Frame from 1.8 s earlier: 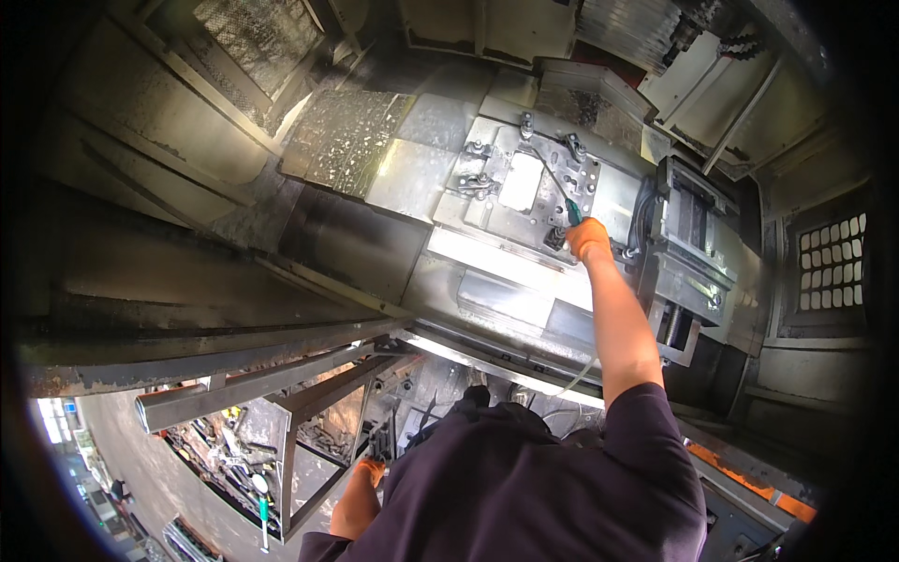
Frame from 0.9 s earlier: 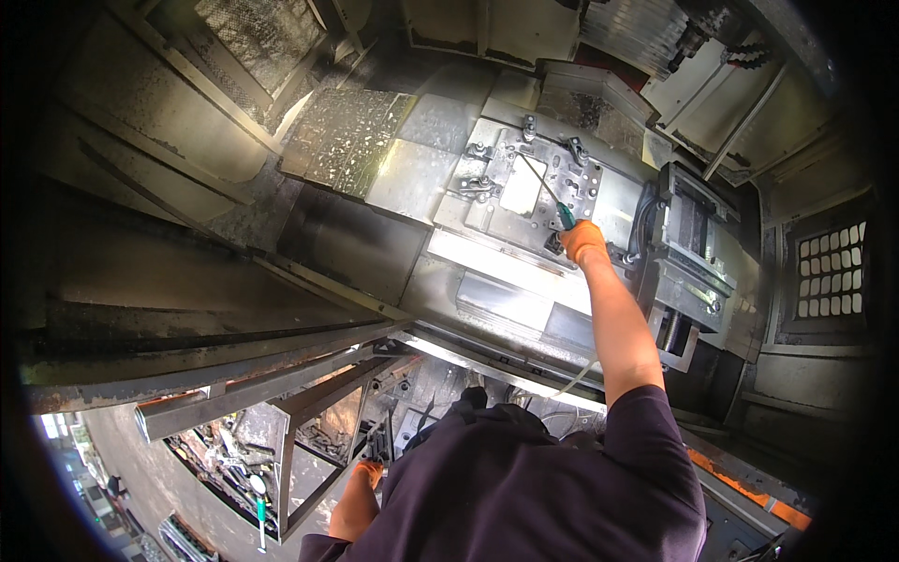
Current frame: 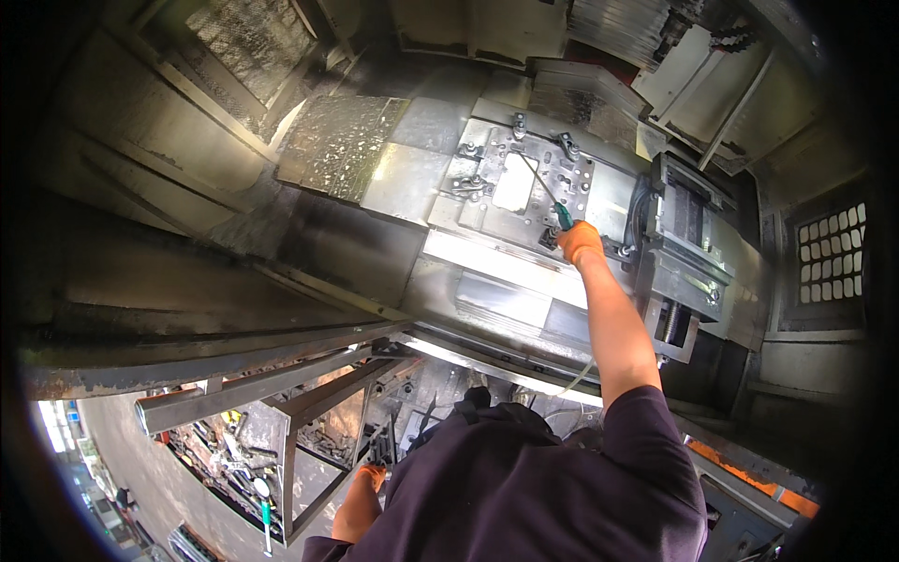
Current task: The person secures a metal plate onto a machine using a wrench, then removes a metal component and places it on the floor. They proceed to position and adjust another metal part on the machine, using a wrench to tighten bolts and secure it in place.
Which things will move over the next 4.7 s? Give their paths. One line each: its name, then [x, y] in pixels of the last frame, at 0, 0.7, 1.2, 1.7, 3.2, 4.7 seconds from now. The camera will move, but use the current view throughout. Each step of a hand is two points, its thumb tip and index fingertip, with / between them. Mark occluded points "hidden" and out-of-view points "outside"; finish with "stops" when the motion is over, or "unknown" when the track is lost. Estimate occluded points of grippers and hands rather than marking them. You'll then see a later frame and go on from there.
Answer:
air blow gun with teal handle: [560, 211] [611, 228] [624, 252] [625, 289] [621, 288] [567, 448]
dark metal plate with two round holes: [379, 448] [381, 435] [390, 440] [394, 441] [397, 440] [446, 363]
left hand: [378, 484]/[382, 474] [374, 476]/[380, 468] [381, 477]/[386, 468] [384, 478]/[389, 469] [400, 461]/[391, 465] [436, 361]/[439, 341]
right hand: [561, 232]/[569, 234] [606, 247]/[614, 254] [620, 270]/[624, 275] [621, 309]/[630, 306] [623, 308]/[629, 304] [582, 450]/[591, 438]

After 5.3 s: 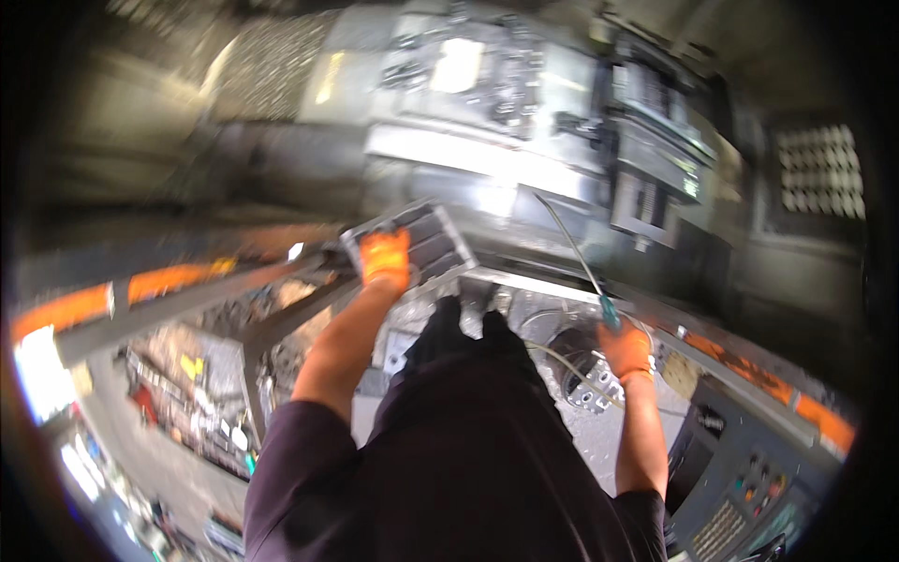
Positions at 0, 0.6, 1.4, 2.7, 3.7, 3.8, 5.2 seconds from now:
air blow gun with teal handle: [605, 303] [677, 215] stops
dark metal plate with two round holes: [412, 249] [480, 249] [649, 299] [663, 274] [665, 256] [672, 259] [507, 71]
left hand: [403, 261]/[401, 233] [483, 279]/[461, 241] [630, 324]/[622, 332] [516, 308]/[504, 303] [487, 312]/[490, 304] [500, 309]/[502, 306] [361, 115]/[353, 124]
right hand: [600, 326]/[611, 321] [659, 223]/[664, 223] [607, 335]/[637, 313] unknown

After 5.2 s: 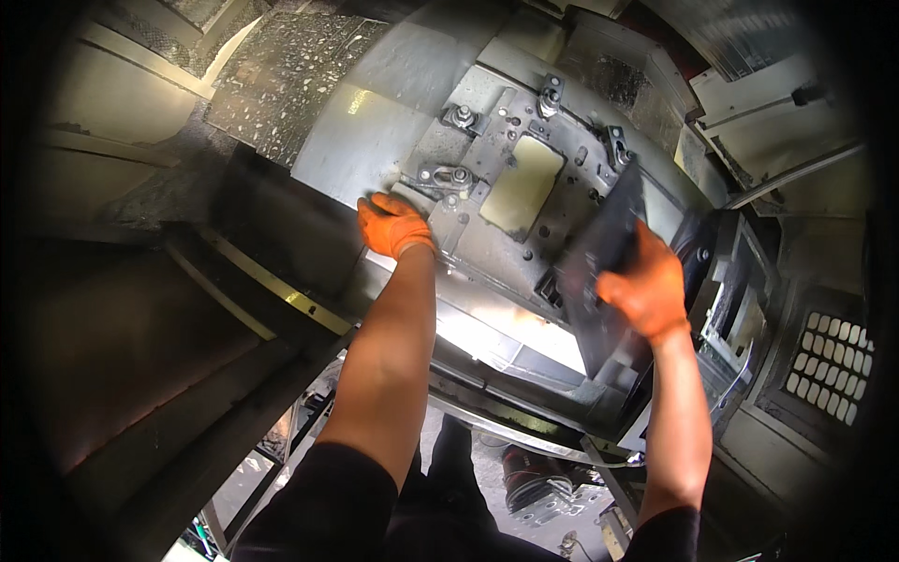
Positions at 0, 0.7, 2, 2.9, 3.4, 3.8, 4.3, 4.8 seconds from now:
dark metal plate with two round holes: [604, 267] [549, 197] stops
left hand: [381, 195]/[368, 200] [383, 200]/[367, 201] [384, 193]/[367, 196] [541, 293]/[540, 277] [535, 288]/[539, 276] [537, 289]/[539, 281] [537, 287]/[543, 271] [538, 289]/[543, 271]
right hand: [600, 279]/[631, 231] [529, 213]/[557, 164] [502, 224]/[497, 210] [553, 298]/[555, 288] [552, 294]/[562, 292] [552, 278]/[564, 281] [560, 293]/[577, 269] [557, 295]/[573, 273]

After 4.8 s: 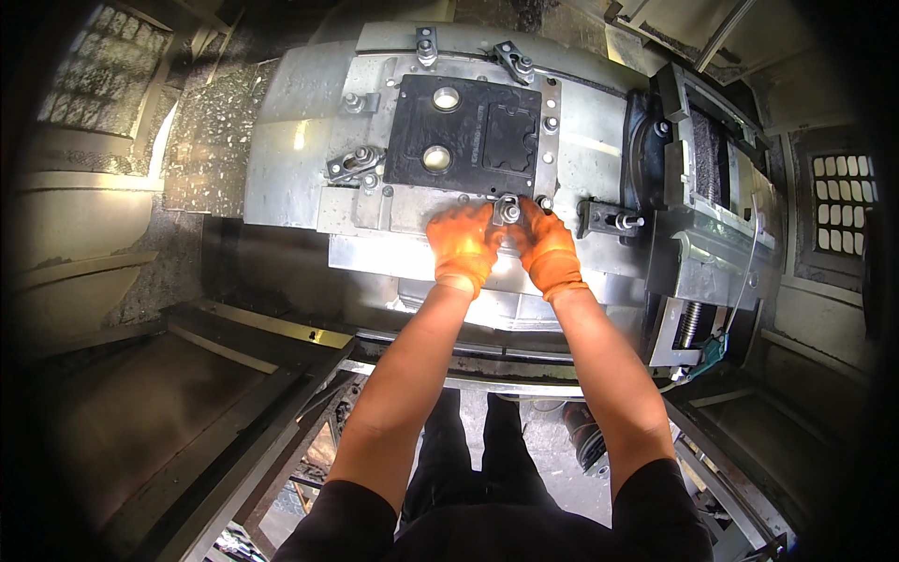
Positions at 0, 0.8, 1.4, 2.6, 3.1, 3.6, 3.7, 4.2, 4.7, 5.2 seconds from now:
left hand: [494, 231]/[491, 211] [501, 232]/[492, 212] [468, 187]/[464, 172] unknown
right hand: [515, 229]/[522, 200] [513, 226]/[523, 210] [502, 216]/[518, 211] [513, 76]/[525, 62] [512, 77]/[527, 63] [510, 80]/[528, 59] [510, 79]/[529, 58] [513, 74]/[534, 59] [517, 64]/[540, 74] [431, 39]/[460, 17]

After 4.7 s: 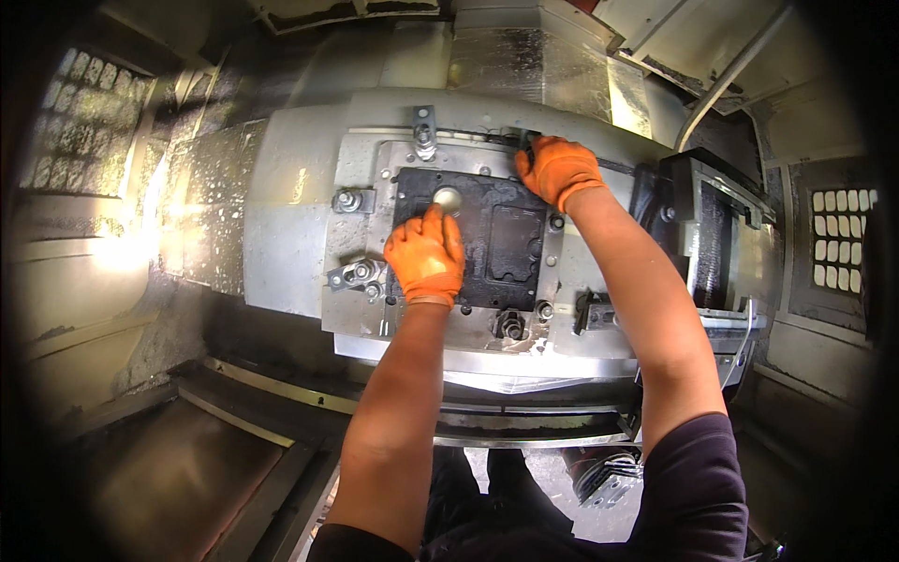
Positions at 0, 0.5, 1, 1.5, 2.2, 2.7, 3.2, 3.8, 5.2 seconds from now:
left hand: [448, 221]/[440, 210] [455, 222]/[446, 211] [456, 222]/[445, 209] [457, 222]/[445, 208] [373, 270]/[352, 247] [374, 271]/[374, 249] [374, 279]/[383, 246] [372, 269]/[369, 237] [432, 356]/[420, 330]
right hand: [523, 149]/[545, 155] [429, 118]/[459, 85] [420, 144]/[446, 117] [419, 145]/[447, 114] [490, 273]/[514, 250] [491, 272]/[518, 244] [490, 273]/[515, 247] [490, 276]/[513, 245] [654, 349]/[635, 326]

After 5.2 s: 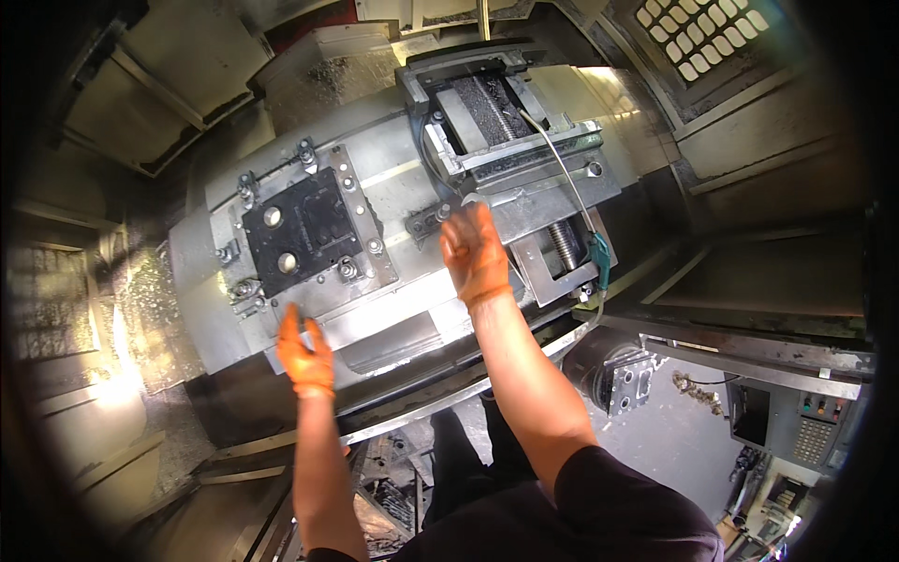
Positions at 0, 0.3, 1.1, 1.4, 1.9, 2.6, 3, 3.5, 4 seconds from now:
silver combination wrench: [517, 171] [506, 178] [402, 293] [378, 267] [325, 222] [291, 204] [297, 197] [301, 179] [276, 234]
left hand: [310, 320]/[292, 305] [374, 372]/[364, 355] [390, 321]/[391, 306] [258, 345]/[265, 353] [249, 334]/[256, 351] [251, 338]/[260, 352] [255, 337]/[262, 351] stops
right hand: [483, 215]/[463, 210] [478, 190]/[460, 188] [432, 351]/[417, 335] [402, 314]/[390, 300] [336, 235]/[333, 243] [302, 215]/[300, 223] [318, 205]/[316, 212] [311, 177]/[326, 188] [285, 244]/[290, 259]

